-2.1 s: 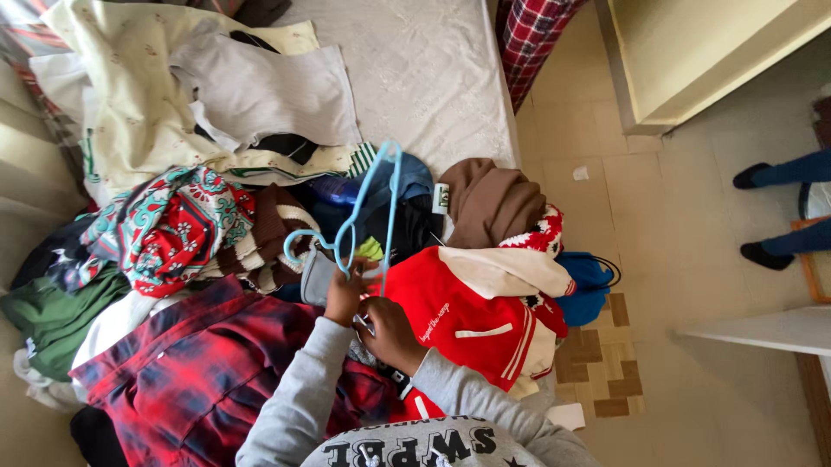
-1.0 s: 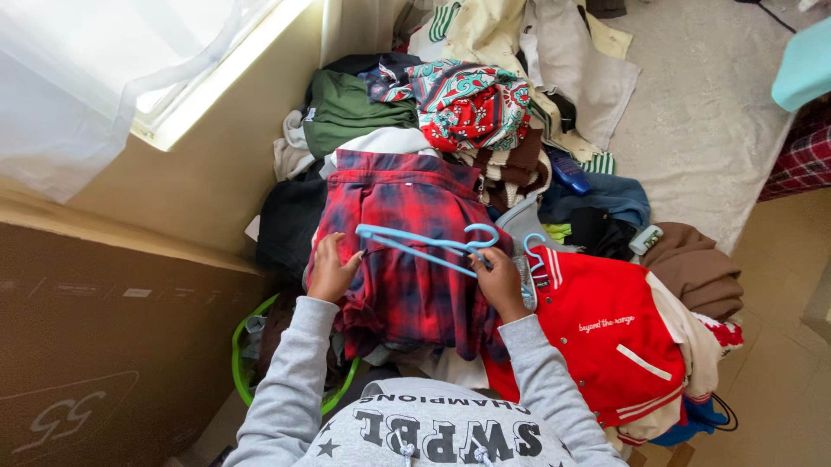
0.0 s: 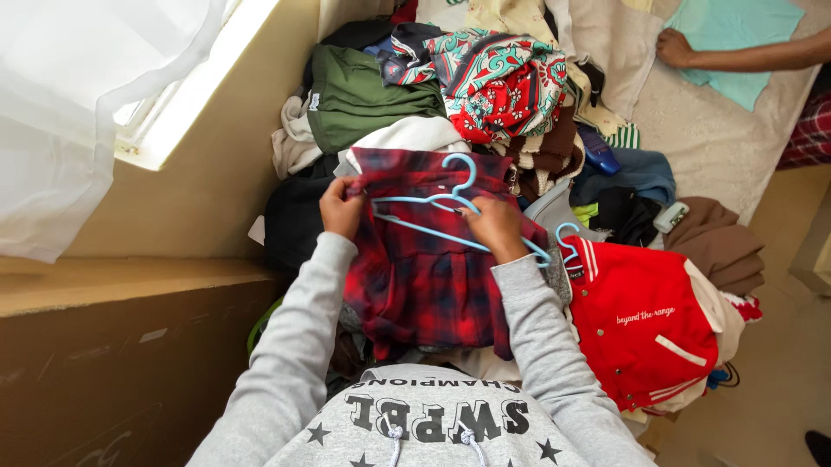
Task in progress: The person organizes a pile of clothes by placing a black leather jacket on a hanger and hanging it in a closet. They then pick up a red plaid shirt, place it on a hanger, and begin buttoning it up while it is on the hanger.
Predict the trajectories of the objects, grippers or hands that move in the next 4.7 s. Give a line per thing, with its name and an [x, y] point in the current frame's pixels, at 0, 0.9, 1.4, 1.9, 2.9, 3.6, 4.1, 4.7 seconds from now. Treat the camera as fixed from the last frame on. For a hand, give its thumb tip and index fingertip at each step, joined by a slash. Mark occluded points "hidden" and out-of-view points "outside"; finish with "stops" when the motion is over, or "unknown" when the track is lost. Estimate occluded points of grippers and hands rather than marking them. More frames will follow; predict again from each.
light blue plastic hanger: [452, 218] [436, 225] [433, 229] [446, 209] [532, 305] [461, 210] [452, 176] [441, 190]
red plaid shirt: [428, 253] [435, 265] [432, 269] [450, 258] [500, 295] [456, 272] [447, 249] [441, 258]
left hand: [364, 193]/[360, 186] [401, 252]/[391, 236] [397, 246]/[390, 236] [403, 232]/[392, 224] [473, 309]/[461, 289] [427, 215]/[418, 200] [451, 174]/[419, 161] [413, 177]/[411, 174]
right hand: [462, 209]/[471, 212] [476, 185]/[474, 172] [494, 192]/[498, 186] [540, 198]/[539, 194] [625, 311]/[638, 283] [529, 218]/[534, 219] [480, 161]/[491, 160] [482, 168]/[483, 168]

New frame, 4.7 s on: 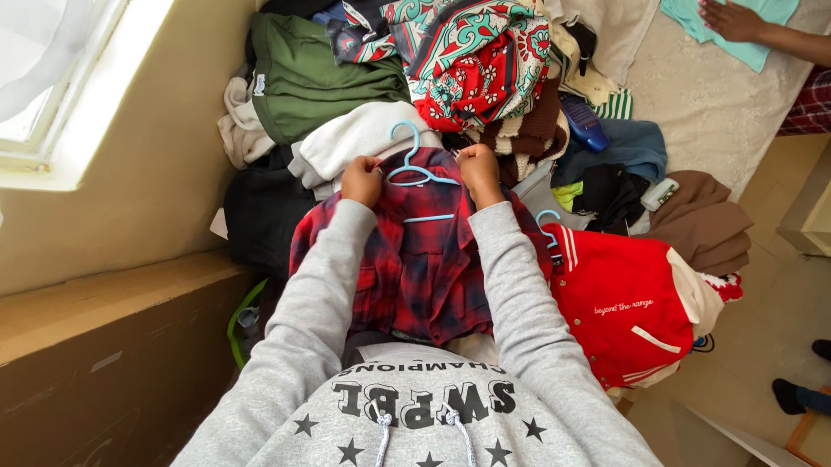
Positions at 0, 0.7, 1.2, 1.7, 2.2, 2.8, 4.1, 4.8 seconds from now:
red plaid shirt: [415, 249] [410, 251] [416, 262] [420, 256] [415, 262] [413, 259] [404, 270] [415, 263]
left hand: [380, 166]/[379, 162] [343, 200]/[316, 196] [377, 234]/[364, 230] [406, 222]/[409, 218] [406, 217]/[407, 208] [412, 207]/[408, 199] [394, 228]/[374, 209] [404, 215]/[402, 225]
right hand: [458, 154]/[459, 154] [500, 194]/[511, 189] [465, 236]/[473, 240] [453, 221]/[453, 221] [450, 219]/[449, 218] [433, 230]/[437, 227] [427, 221]/[432, 215] [413, 214]/[431, 215]

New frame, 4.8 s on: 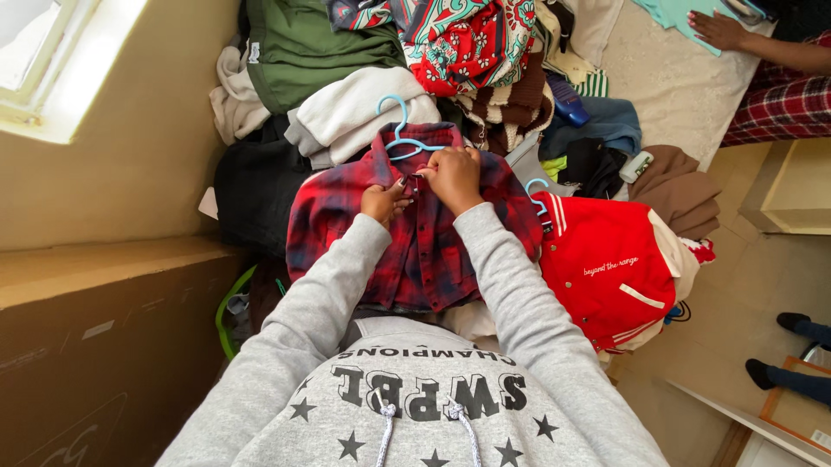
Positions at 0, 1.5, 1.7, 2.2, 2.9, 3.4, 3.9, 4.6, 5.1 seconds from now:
left hand: [403, 179]/[401, 191] [412, 189]/[419, 191] [414, 190]/[422, 190] [409, 186]/[417, 196] [414, 191]/[418, 193] [419, 190]/[423, 193] [417, 191]/[420, 192] [415, 188]/[417, 190] [419, 186]/[416, 184]
right hand: [416, 172]/[433, 172] [426, 181]/[429, 182] [426, 180]/[429, 183] [426, 186]/[427, 182] [428, 187]/[430, 188] [429, 185]/[429, 186] [430, 185]/[432, 186] [424, 194]/[424, 185] [422, 195]/[428, 188]

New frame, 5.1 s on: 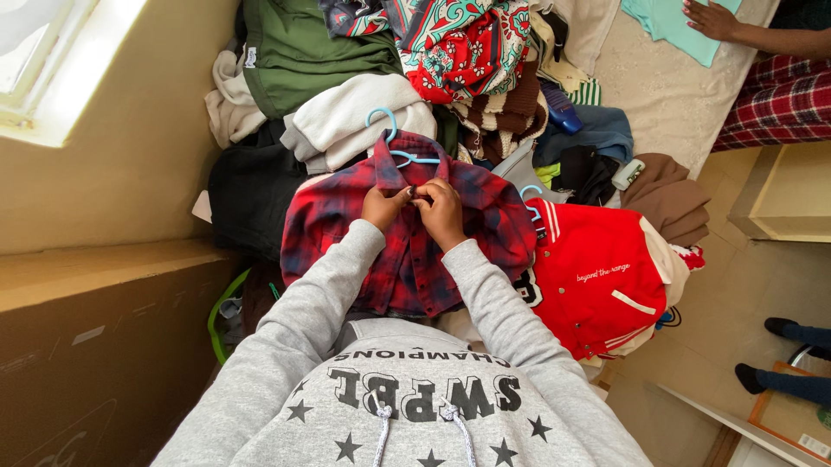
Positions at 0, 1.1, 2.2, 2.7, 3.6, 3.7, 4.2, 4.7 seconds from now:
left hand: [409, 190]/[407, 187] [402, 183]/[398, 186] [401, 196]/[381, 174] [403, 216]/[386, 209] [386, 204]/[392, 204] [386, 204]/[392, 204] [380, 208]/[388, 198] [382, 209]/[379, 202]
right hand: [412, 199]/[418, 192] [413, 183]/[414, 186] [404, 186]/[406, 187] [433, 210]/[435, 206] [400, 208]/[396, 203] [400, 208]/[398, 204] [403, 212]/[407, 201] [409, 209]/[408, 191]

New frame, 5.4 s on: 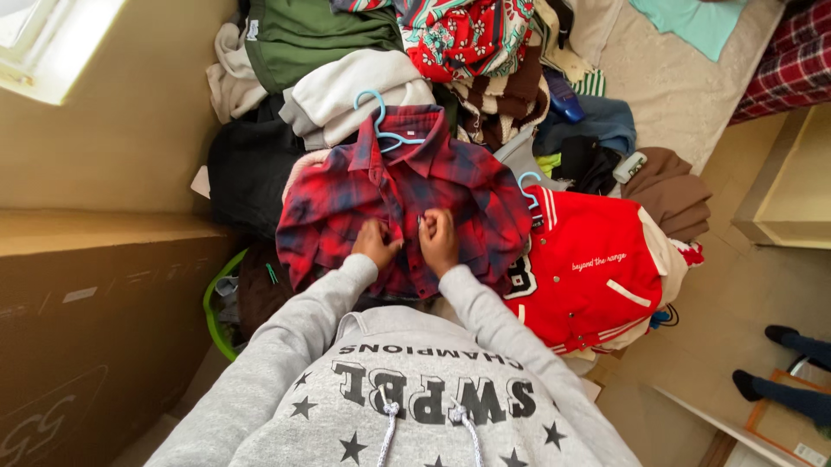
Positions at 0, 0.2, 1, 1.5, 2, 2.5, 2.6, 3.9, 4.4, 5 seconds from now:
red plaid shirt: [403, 208] [404, 208] [394, 212] [401, 208] [406, 212] [403, 226] [403, 225] [414, 227] [414, 204] [415, 202]
left hand: [402, 242]/[381, 228] [397, 276]/[375, 261] [362, 269]/[365, 275] [363, 275]/[357, 285] [407, 287]/[403, 292] [407, 291]/[375, 291] [406, 294]/[364, 288] [433, 288]/[431, 282] [415, 276]/[419, 273] [411, 269]/[414, 271]
right hand: [422, 219]/[430, 214] [421, 264]/[428, 256] [428, 289]/[426, 293] [431, 295]/[433, 292] [420, 297]/[423, 301] [413, 303]/[415, 305] [413, 303]/[416, 304] [438, 291]/[435, 294] [435, 279]/[430, 281] [427, 281]/[425, 281]

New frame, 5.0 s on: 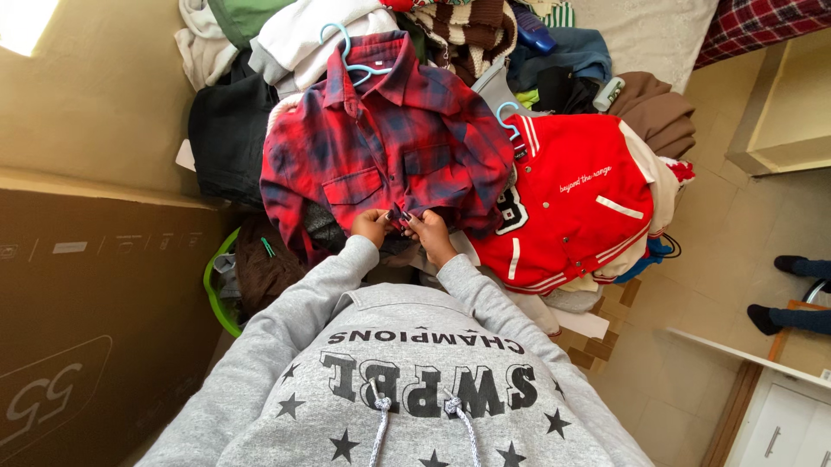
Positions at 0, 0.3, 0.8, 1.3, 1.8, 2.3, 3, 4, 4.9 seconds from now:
left hand: [391, 209]/[396, 211] [393, 211]/[397, 212] [392, 212]/[396, 213] [395, 215]/[398, 216] [393, 214]/[399, 214] [397, 218]/[398, 217] [402, 229]/[399, 219] [403, 217]/[403, 210] [405, 209]/[402, 207]
right hand: [409, 217]/[406, 219] [406, 220]/[406, 220] [407, 221]/[412, 224] [405, 219]/[405, 220] [407, 221]/[406, 219] [407, 220]/[415, 214] [407, 223]/[412, 215] [417, 217]/[419, 212] [410, 204]/[413, 201]

